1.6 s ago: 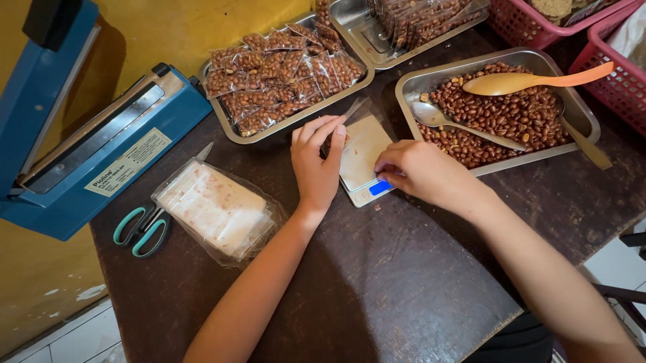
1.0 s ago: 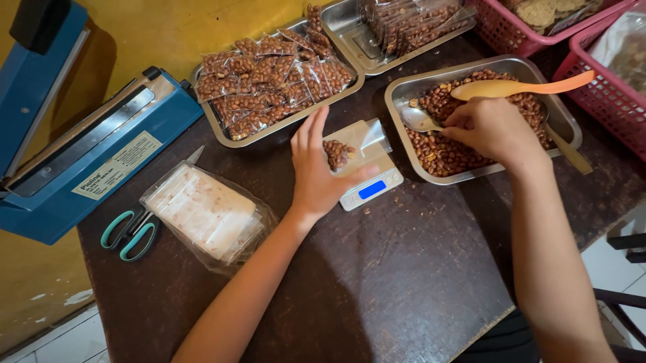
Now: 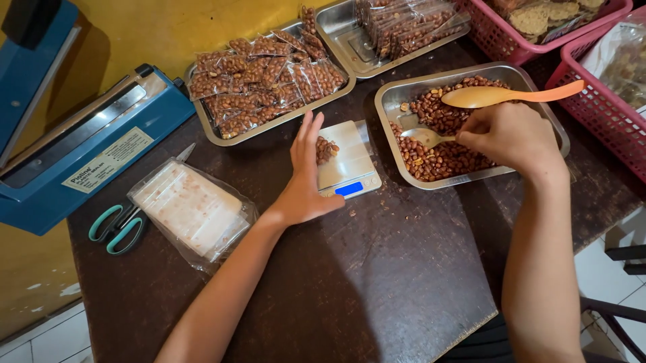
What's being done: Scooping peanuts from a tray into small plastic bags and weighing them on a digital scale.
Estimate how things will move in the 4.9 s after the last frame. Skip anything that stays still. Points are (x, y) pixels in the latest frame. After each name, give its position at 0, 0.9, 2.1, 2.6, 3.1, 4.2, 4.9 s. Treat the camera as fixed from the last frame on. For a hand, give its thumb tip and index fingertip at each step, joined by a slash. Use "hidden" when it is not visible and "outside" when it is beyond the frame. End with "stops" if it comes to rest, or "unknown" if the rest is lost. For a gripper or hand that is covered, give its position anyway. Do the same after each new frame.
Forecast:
metal spoon: (450, 139) (400, 135) (454, 128) (445, 132) (438, 125) (453, 133) (447, 130)
left hand: (344, 194)/(324, 117) (297, 137)/(292, 121) (287, 138)/(301, 133) stops
right hand: (459, 136)/(462, 143) (403, 137)/(413, 134) (466, 127)/(471, 130) (463, 131)/(460, 136) (450, 124)/(454, 129) (467, 133)/(474, 135) (467, 129)/(462, 132)

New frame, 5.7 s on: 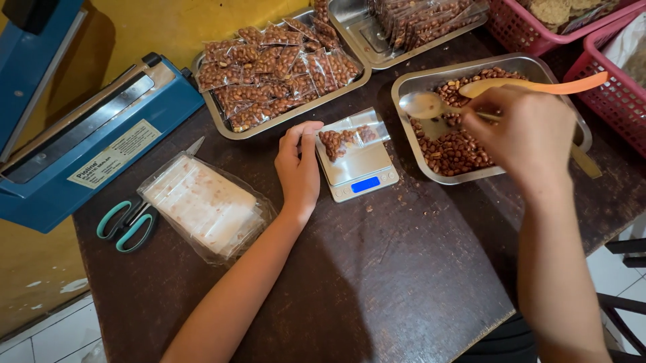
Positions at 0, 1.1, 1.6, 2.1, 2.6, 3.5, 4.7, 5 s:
metal spoon: (454, 110) (468, 124) (447, 115) (460, 110) (475, 130) (475, 136) (463, 109) (476, 112)
right hand: (468, 106)/(471, 109) (473, 125)/(474, 126) (447, 109)/(451, 118) (473, 104)/(476, 113) (486, 129)/(488, 134) (483, 136)/(486, 142) (479, 109)/(480, 114) (488, 115)/(491, 120)

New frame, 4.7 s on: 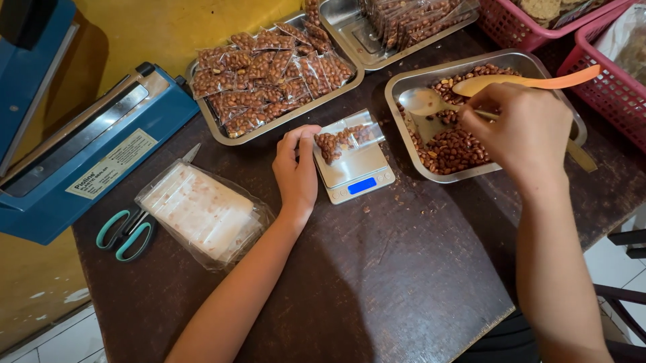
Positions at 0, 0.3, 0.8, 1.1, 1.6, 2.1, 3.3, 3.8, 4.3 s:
metal spoon: (452, 107) (467, 109) (459, 136) (475, 143) stops
left hand: (306, 134)/(321, 129) (307, 135)/(321, 129) (306, 135)/(321, 129) (332, 138)/(326, 122) (330, 144)/(328, 127) (327, 142)/(326, 128) (312, 136)/(312, 123) stops
right hand: (472, 106)/(473, 111) (482, 111)/(485, 117) (466, 135)/(478, 142) (396, 124)/(394, 119) (384, 116)/(386, 128) (401, 100)/(402, 98) (389, 147)/(389, 137) (390, 150)/(392, 143) (381, 128)/(379, 128)

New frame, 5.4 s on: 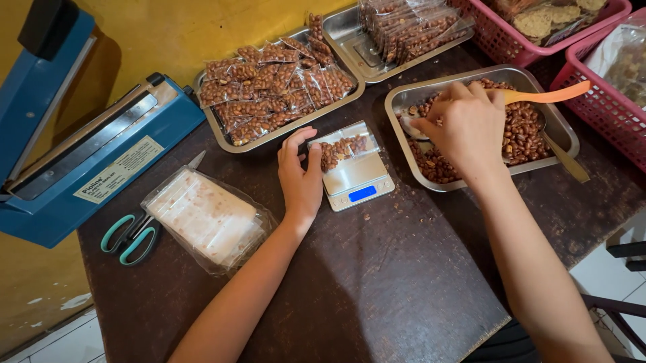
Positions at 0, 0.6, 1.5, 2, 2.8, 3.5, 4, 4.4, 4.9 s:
small clear plastic bag of peanuts: (344, 147) (355, 138) (362, 160) (357, 154) (366, 165) (367, 157) (369, 154) (378, 156) (374, 170)
left hand: (314, 145)/(314, 132) (318, 145)/(318, 133) (353, 159)/(362, 148) (337, 151)/(342, 143) (343, 150)/(353, 137) (358, 162)/(341, 125) (361, 164)/(341, 126) (366, 165)/(361, 139) (361, 161)/(366, 163)
right hand: (420, 122)/(433, 124) (371, 128)/(369, 128) (372, 158)/(377, 152) (364, 155)/(366, 130) (384, 147)/(378, 131) (382, 146)/(377, 129) (382, 148)/(380, 136) (385, 139)/(388, 135) (373, 157)/(372, 153)

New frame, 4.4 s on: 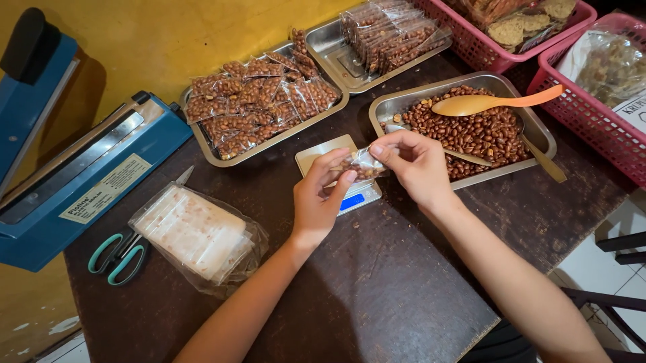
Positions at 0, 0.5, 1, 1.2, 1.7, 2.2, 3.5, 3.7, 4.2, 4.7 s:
small clear plastic bag of peanuts: (361, 164) (358, 178) (366, 177) (370, 174) (373, 170) (366, 181) (355, 164) (361, 162) (363, 162) (363, 168)
left hand: (351, 173)/(344, 148) (346, 170)/(350, 171) (346, 171)/(350, 175) (346, 173)/(348, 178) (339, 167)/(343, 164) (356, 173)/(357, 176) (374, 184)/(351, 143) (364, 177)/(355, 150) (368, 173)/(353, 148) (369, 181)/(355, 159)
right hand: (368, 148)/(370, 143) (356, 166)/(355, 161) (371, 152)/(369, 150) (373, 148)/(373, 145) (379, 144)/(379, 139) (364, 163)/(363, 161) (361, 171)/(351, 164) (375, 155)/(385, 109) (365, 172)/(369, 139) (367, 173)/(369, 152)

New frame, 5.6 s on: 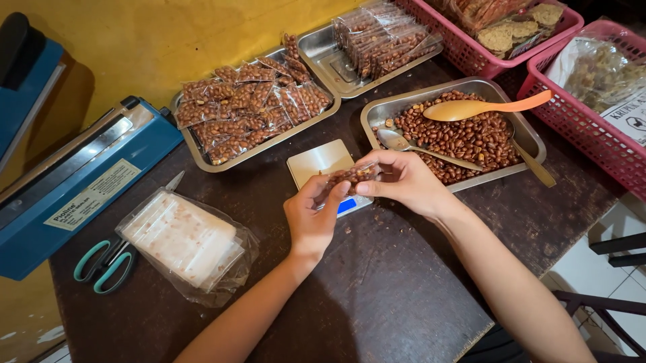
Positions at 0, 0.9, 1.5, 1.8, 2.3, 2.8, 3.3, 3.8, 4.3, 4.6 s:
small clear plastic bag of peanuts: (351, 176) (349, 181) (352, 185) (357, 186) (345, 175) (341, 166) (340, 165) (339, 173) stops
left hand: (345, 182)/(342, 181) (353, 185)/(345, 180) (368, 197)/(352, 184) (373, 197)/(363, 199) (359, 188)/(348, 186) (350, 180)/(340, 173) (325, 165)/(323, 192) (328, 169)/(324, 200) (298, 161)/(305, 195) (298, 161)/(306, 194)
right hand: (352, 191)/(350, 174) (353, 167)/(352, 170) (359, 168)/(366, 176) (363, 166)/(373, 180) (358, 167)/(373, 179) (358, 174)/(365, 174) (360, 162)/(362, 168) (355, 174)/(370, 170) (375, 147)/(379, 147) (373, 150)/(375, 150)

